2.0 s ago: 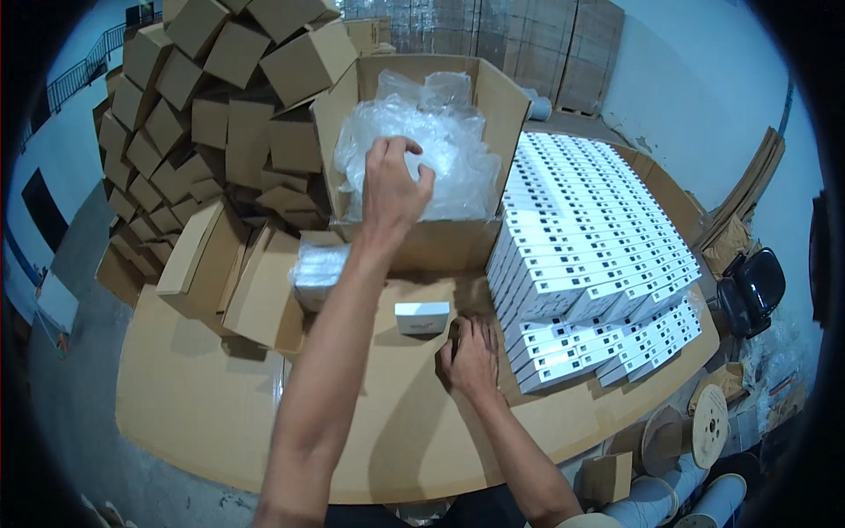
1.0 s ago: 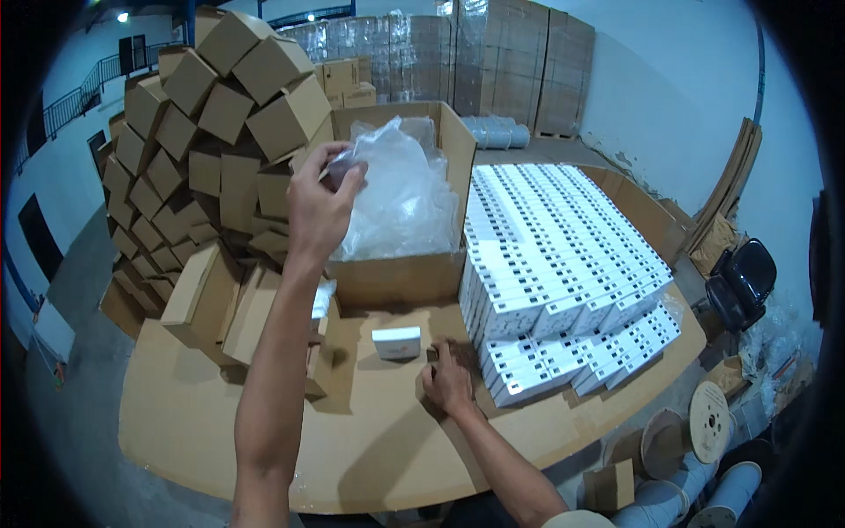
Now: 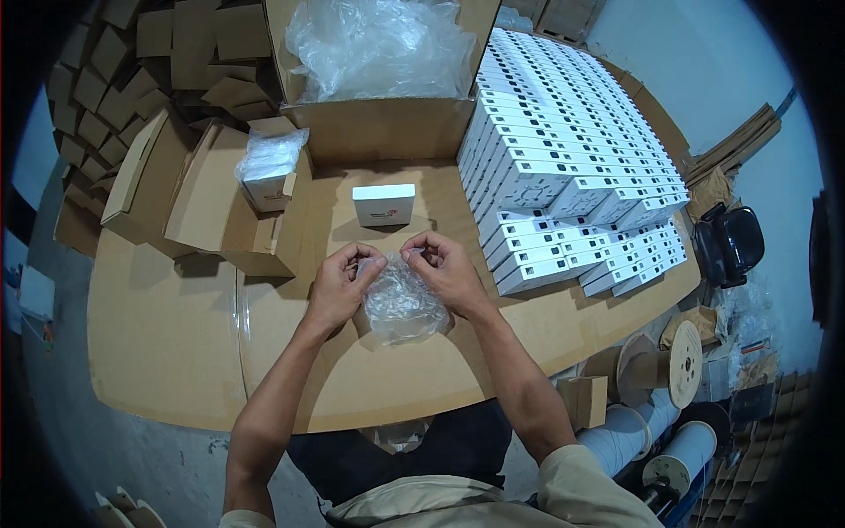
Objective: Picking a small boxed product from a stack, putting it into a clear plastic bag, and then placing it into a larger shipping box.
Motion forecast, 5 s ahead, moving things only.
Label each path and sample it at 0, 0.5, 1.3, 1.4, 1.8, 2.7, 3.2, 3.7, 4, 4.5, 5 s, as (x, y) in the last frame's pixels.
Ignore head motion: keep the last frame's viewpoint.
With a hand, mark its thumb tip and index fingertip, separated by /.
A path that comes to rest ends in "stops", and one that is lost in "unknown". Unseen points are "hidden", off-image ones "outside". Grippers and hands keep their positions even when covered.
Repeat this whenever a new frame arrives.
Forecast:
clear plastic bag: (403, 300) (388, 291) (387, 268) (388, 268) (375, 262) (379, 277) (386, 283) (381, 279) (390, 274) stops
left hand: (382, 264)/(378, 258) (353, 244)/(357, 253) (350, 253)/(353, 255) (351, 255)/(354, 257) (343, 248)/(352, 249) (360, 255)/(360, 249) (352, 247)/(352, 245) (334, 241)/(337, 239) (373, 261)/(364, 252) (389, 283)/(367, 260) (397, 297)/(387, 274)
right hand: (405, 255)/(404, 252) (410, 243)/(410, 248) (419, 243)/(427, 234) (426, 248)/(434, 227) (428, 275)/(388, 255) (408, 261)/(405, 260) (436, 237)/(429, 235) (421, 242)/(416, 261) (430, 237)/(421, 253) (428, 236)/(430, 216) (402, 254)/(404, 242)

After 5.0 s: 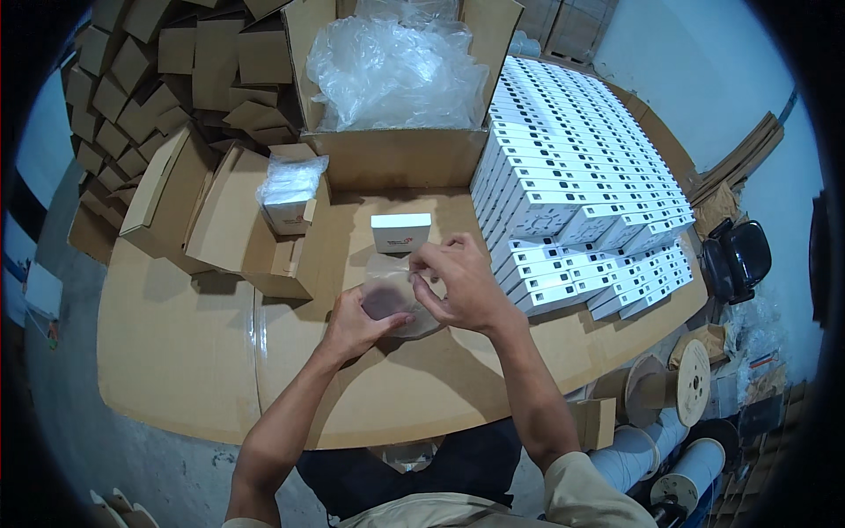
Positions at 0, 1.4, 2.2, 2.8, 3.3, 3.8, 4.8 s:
clear plastic bag: (400, 297) (397, 285) (395, 288) (397, 289) (402, 296) (395, 283) (392, 267)
small white product box with red logo: (400, 232) (397, 233) (420, 203) (413, 240) (404, 261) (390, 257) (394, 273)
left hand: (411, 321)/(401, 299) (402, 312)/(385, 281) (401, 315)/(385, 283) (400, 312)/(383, 281) (395, 296)/(387, 277) (368, 269)/(374, 266) (351, 258)/(366, 244)
right hand: (417, 281)/(419, 270) (433, 244)/(423, 214) (445, 225)/(453, 216) (444, 234)/(450, 224) (429, 246)/(431, 236) (423, 250)/(422, 248) (429, 248)/(428, 236)

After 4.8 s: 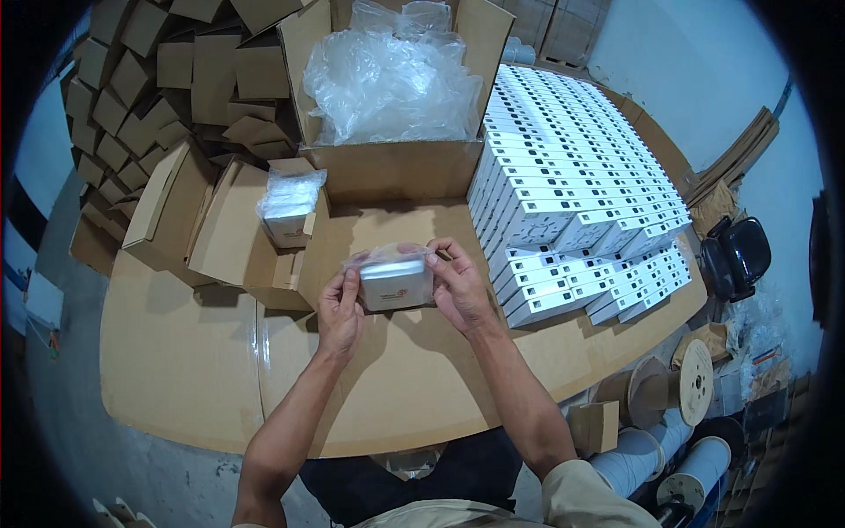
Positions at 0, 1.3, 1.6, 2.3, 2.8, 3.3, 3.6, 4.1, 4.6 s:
clear plastic bag: (393, 277) (399, 285) (399, 284) (406, 288) (402, 287) (402, 288) (396, 243) (306, 176) (293, 205)
small white product box with red logo: (395, 284) (399, 290) (399, 290) (407, 290) (402, 289) (402, 288) (396, 243) (306, 179) (292, 207)
left hand: (352, 269)/(367, 255) (375, 277)/(364, 277) (374, 275)/(362, 267) (391, 291)/(395, 273) (388, 287)/(383, 280) (390, 298)/(376, 276) (393, 344)/(364, 301) (388, 354)/(367, 319) unknown
right hand: (429, 259)/(428, 247) (418, 268)/(422, 261) (418, 291)/(407, 274) (416, 289)/(411, 271) (418, 286)/(415, 269) (420, 286)/(417, 269) (424, 254)/(425, 240) (334, 193)/(332, 178) (318, 206)/(315, 188)

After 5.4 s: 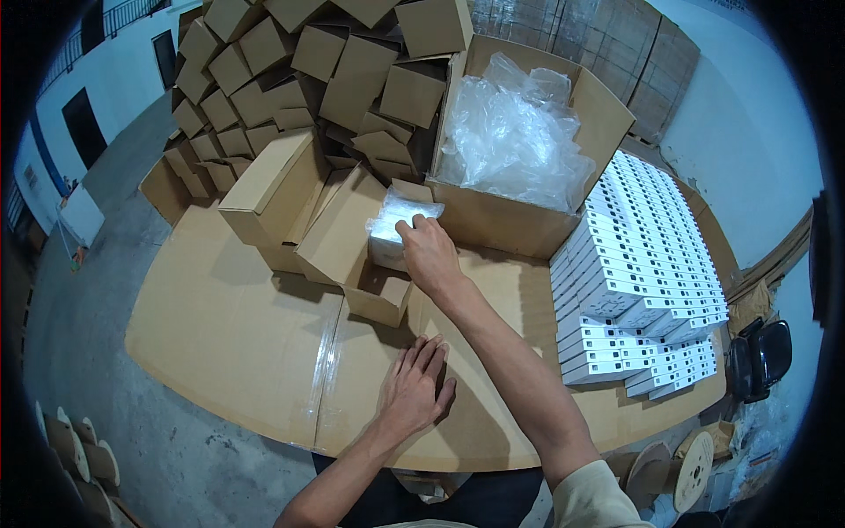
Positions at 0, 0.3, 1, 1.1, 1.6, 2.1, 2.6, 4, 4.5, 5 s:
small white product box with red logo: hidden hidden hidden hidden (712, 324) (705, 328) (704, 339) (465, 297) (483, 279) (487, 287)
left hand: (450, 382)/(441, 346) (449, 382)/(441, 345) (429, 380)/(430, 344) (425, 377)/(428, 343) (435, 374)/(428, 341) (434, 373)/(427, 341) (432, 376)/(425, 342) (432, 292)/(443, 280) (467, 291)/(464, 266) (468, 300)/(466, 271)
right hand: (409, 244)/(402, 231) (406, 247)/(406, 236) (610, 280)/(634, 248) (646, 287)/(668, 260) (713, 328)/(724, 308) (710, 335)/(720, 315) (712, 351)/(719, 336) (486, 314)/(490, 296) (502, 300)/(520, 272) (506, 307)/(516, 280)

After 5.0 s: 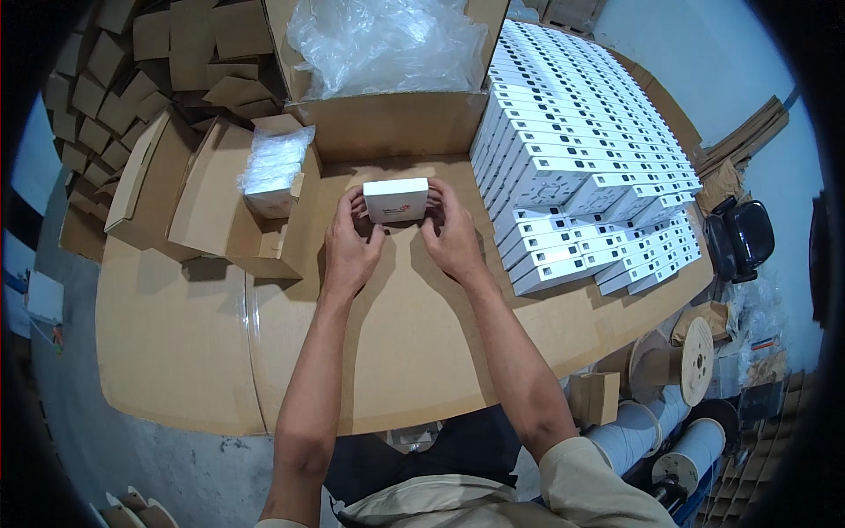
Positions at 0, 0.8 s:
left hand: (373, 223)/(362, 191) (372, 11)/outside
right hand: (422, 218)/(425, 184) (425, 234)/(432, 210)

